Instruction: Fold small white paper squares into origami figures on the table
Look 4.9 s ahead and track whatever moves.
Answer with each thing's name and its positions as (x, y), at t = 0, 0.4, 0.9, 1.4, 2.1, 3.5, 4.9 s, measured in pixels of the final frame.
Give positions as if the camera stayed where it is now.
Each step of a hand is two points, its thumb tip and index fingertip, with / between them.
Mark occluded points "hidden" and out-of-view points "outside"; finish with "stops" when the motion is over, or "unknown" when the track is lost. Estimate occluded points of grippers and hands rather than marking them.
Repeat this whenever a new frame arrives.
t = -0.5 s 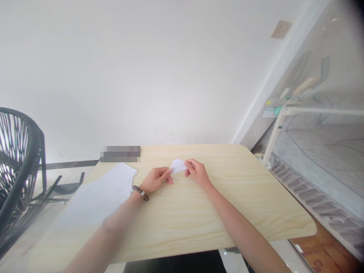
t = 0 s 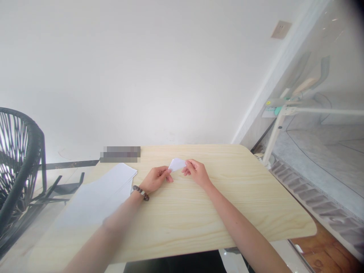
small folded white paper: (177, 165) (175, 170) (174, 172) (173, 173) (176, 170) (179, 175) (173, 178)
left hand: (171, 170)/(173, 180) (173, 172)/(172, 182) (172, 171)/(171, 180) (170, 168)/(172, 179) (171, 169)/(173, 179) (173, 175)/(174, 172) (172, 168)/(177, 179)
right hand: (188, 163)/(184, 166) (185, 166)/(181, 170) (183, 169)/(181, 174) (183, 168)/(181, 174) (185, 167)/(184, 172) (181, 176)/(184, 178) (176, 177)/(178, 181)

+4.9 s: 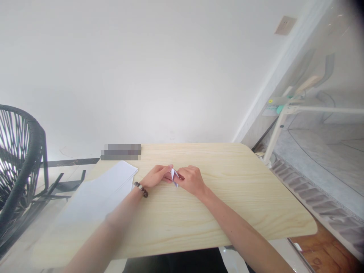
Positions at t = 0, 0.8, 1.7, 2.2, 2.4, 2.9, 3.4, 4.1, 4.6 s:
left hand: (173, 167)/(178, 177) (171, 168)/(174, 168) (171, 169)/(173, 169) (171, 168)/(174, 167) stops
right hand: (176, 175)/(179, 179) (183, 172)/(177, 170) (182, 172)/(178, 169) (183, 169)/(177, 167) (182, 170)/(176, 166) stops

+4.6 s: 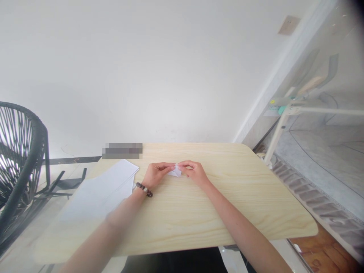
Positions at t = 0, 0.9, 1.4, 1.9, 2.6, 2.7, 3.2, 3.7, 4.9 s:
left hand: (173, 168)/(177, 166) (174, 167)/(176, 165) (174, 167)/(174, 164) (172, 167)/(175, 166) (175, 170)/(176, 169) (175, 170)/(176, 169) (176, 170)/(176, 169) (175, 172)/(175, 174) (175, 172)/(175, 173)

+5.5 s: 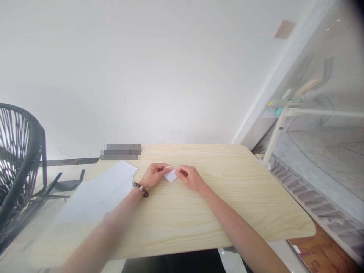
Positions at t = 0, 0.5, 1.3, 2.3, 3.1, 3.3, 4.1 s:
left hand: (171, 168)/(173, 172) (171, 168)/(173, 170) (171, 170)/(173, 172) (172, 169)/(174, 172) (173, 173)/(173, 178) (173, 173)/(172, 178) (172, 175)/(172, 163)
right hand: (177, 173)/(178, 177) (178, 173)/(178, 177) (177, 174)/(179, 180) (180, 168)/(180, 174) (179, 171)/(177, 174) (179, 171)/(177, 174) (179, 169)/(180, 168)

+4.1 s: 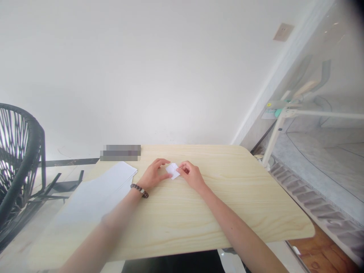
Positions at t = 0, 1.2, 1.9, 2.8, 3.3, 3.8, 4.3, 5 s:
left hand: (172, 175)/(172, 163) (172, 171)/(175, 167) (173, 170)/(175, 170) (172, 168)/(170, 171) (173, 171)/(174, 168) (174, 173)/(175, 171) stops

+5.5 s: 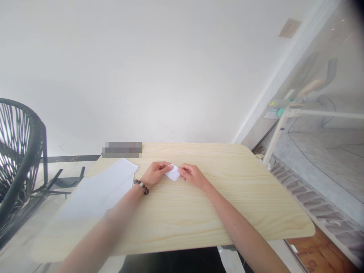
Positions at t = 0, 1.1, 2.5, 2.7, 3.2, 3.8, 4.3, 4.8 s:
left hand: (172, 167)/(175, 170) (173, 168)/(173, 174) (173, 171)/(174, 169) (172, 172)/(174, 170) (173, 170)/(175, 173) (173, 171)/(175, 173) (174, 173)/(176, 172) (173, 175)/(175, 175)

